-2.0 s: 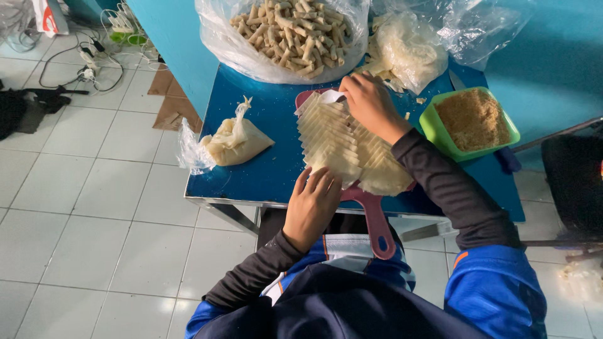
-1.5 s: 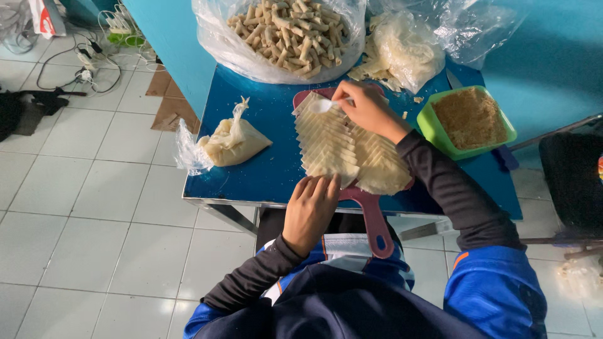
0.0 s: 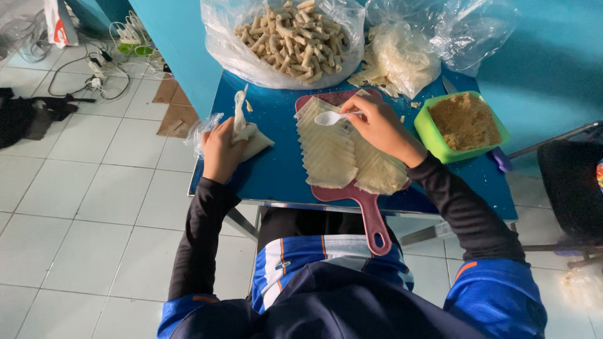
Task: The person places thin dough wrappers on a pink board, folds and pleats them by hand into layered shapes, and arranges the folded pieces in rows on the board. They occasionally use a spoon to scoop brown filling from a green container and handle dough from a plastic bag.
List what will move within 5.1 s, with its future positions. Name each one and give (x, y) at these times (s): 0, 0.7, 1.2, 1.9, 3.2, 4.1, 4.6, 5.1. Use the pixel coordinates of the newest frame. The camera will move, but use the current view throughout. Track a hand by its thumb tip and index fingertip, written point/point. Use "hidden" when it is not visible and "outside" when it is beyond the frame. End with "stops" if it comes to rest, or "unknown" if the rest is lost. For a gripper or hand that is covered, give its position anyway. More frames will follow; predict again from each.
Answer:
small white plastic spoon: (336, 117) (342, 122) (342, 124) (350, 120) (356, 122) (353, 105) (342, 99) (336, 100)
small knotted plastic bag of pale paste: (241, 141) (251, 141) (248, 143) (242, 148) (247, 140) (251, 129) (255, 126) (254, 124)
left hand: (247, 140)/(243, 127) (264, 147)/(251, 132) (274, 133)/(260, 138) (293, 149)/(282, 141) (305, 126)/(298, 119) (310, 117)/(314, 113) (316, 109)/(315, 104) (317, 105)/(317, 101)
right hand: (347, 115)/(344, 110) (353, 121)/(350, 114) (352, 123)/(349, 117) (362, 121)/(358, 115) (367, 123)/(364, 119) (362, 110)/(359, 100) (349, 95)/(342, 93) (342, 98)/(333, 95)

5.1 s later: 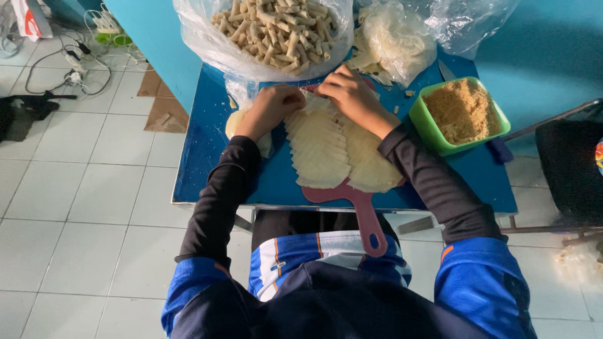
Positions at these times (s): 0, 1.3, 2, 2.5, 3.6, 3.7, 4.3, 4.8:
small white plastic spoon: (320, 98) (320, 103) (322, 112) (316, 92) (314, 94) (313, 93) stops
left hand: (302, 104)/(302, 100) (244, 122)/(233, 116) (301, 142)/(301, 139) (299, 139)/(296, 137) (300, 141)/(297, 137) stops
right hand: (327, 95)/(318, 93) (336, 107)/(326, 101) (334, 112)/(327, 110) (327, 92)/(322, 89) (325, 92)/(318, 92) (326, 92)/(317, 91) (324, 92)/(318, 91) (318, 95)/(313, 91)

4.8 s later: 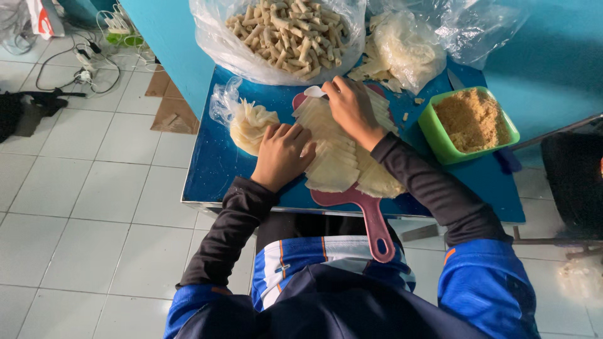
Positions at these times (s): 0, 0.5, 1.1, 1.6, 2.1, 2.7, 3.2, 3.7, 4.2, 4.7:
small white plastic spoon: (320, 91) (333, 105) (380, 128) (395, 166) (397, 171) (397, 165) (399, 171) (391, 151) (390, 138) (400, 136)
left hand: (312, 145)/(308, 138) (313, 146)/(308, 140) (309, 142)/(309, 134) (365, 200)/(375, 183) stops
right hand: (330, 96)/(325, 91) (340, 104)/(337, 100) (391, 130)/(390, 124) (407, 171)/(404, 164) (412, 175)/(405, 167) (406, 170)/(403, 161) (419, 179)/(406, 167) (408, 164)/(397, 149) (403, 143)/(399, 136) (418, 144)/(410, 134)

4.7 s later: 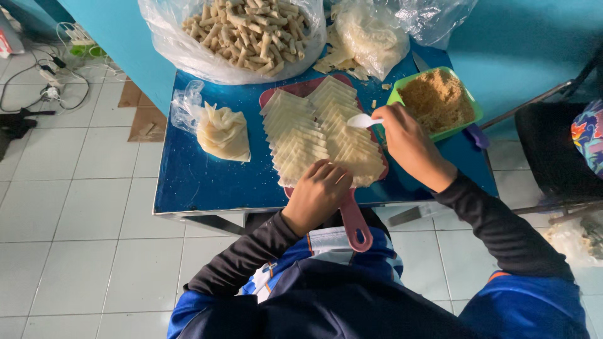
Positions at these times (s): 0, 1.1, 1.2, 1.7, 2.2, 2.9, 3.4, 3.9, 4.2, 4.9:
small white plastic spoon: (369, 121) (354, 110) (353, 110) (364, 119) (356, 113) (361, 103) (356, 108) (366, 117) (380, 149) (374, 137)
right hand: (388, 127)/(378, 118) (370, 115)/(357, 106) (369, 114)/(357, 104) (374, 117)/(371, 112) (373, 120)/(360, 110) (375, 114)/(367, 100) (367, 110)/(363, 104) (382, 118)/(376, 112) (392, 148)/(388, 141) (394, 144)/(383, 133)

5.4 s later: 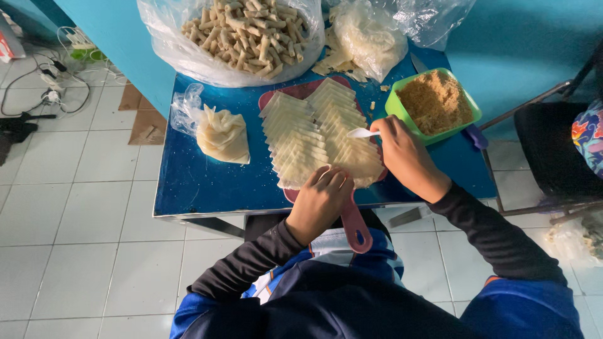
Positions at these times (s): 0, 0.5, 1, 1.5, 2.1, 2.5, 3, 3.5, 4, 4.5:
small white plastic spoon: (367, 134) (357, 119) (353, 112) (353, 113) (348, 106) (351, 100) (351, 102) (350, 106) (352, 113) (371, 112)
left hand: (345, 193)/(348, 181) (344, 193)/(349, 179) (347, 191)/(349, 176) (349, 193)/(348, 180) (319, 193)/(318, 174) (230, 139)/(213, 123) (249, 114)/(240, 106) (273, 126)/(269, 121) (284, 135)/(281, 127) (262, 100)/(263, 93)
right hand: (385, 142)/(375, 129) (374, 124)/(364, 114) (361, 112)/(359, 108) (369, 119)/(358, 108) (363, 108)/(353, 100) (366, 103)/(357, 97) (364, 107)/(358, 98) (361, 109)/(357, 102) (365, 118)/(360, 109) (383, 118)/(381, 106)

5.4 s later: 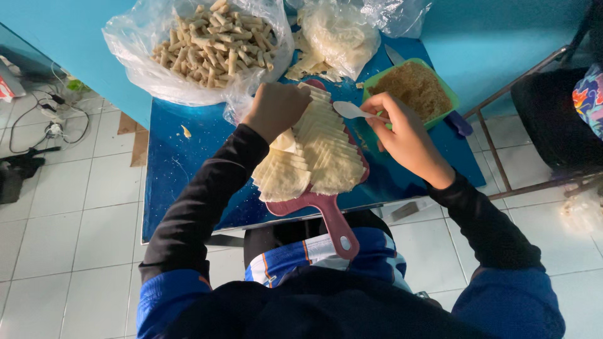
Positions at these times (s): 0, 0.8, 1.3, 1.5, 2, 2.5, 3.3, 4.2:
small white plastic spoon: (358, 113) (330, 95) (330, 98) (329, 98) (321, 118) (326, 114) (336, 108) (326, 101)
small knotted plastic bag of pale paste: (279, 135) (287, 133) (288, 134) (287, 132) (253, 106) (191, 157) (184, 166) (184, 166)
left hand: (309, 100)/(297, 99) (318, 104)/(321, 103) (318, 105)/(319, 103) (318, 96)/(323, 92) (242, 47)/(240, 38) (175, 100)/(171, 96) (258, 142)/(257, 126) (319, 179)/(328, 165)
right hand: (367, 119)/(365, 109) (340, 111)/(331, 102) (342, 113)/(331, 105) (343, 120)/(330, 107) (335, 114)/(332, 113) (334, 108)/(329, 100) (344, 111)/(343, 106) (338, 102)/(334, 99)

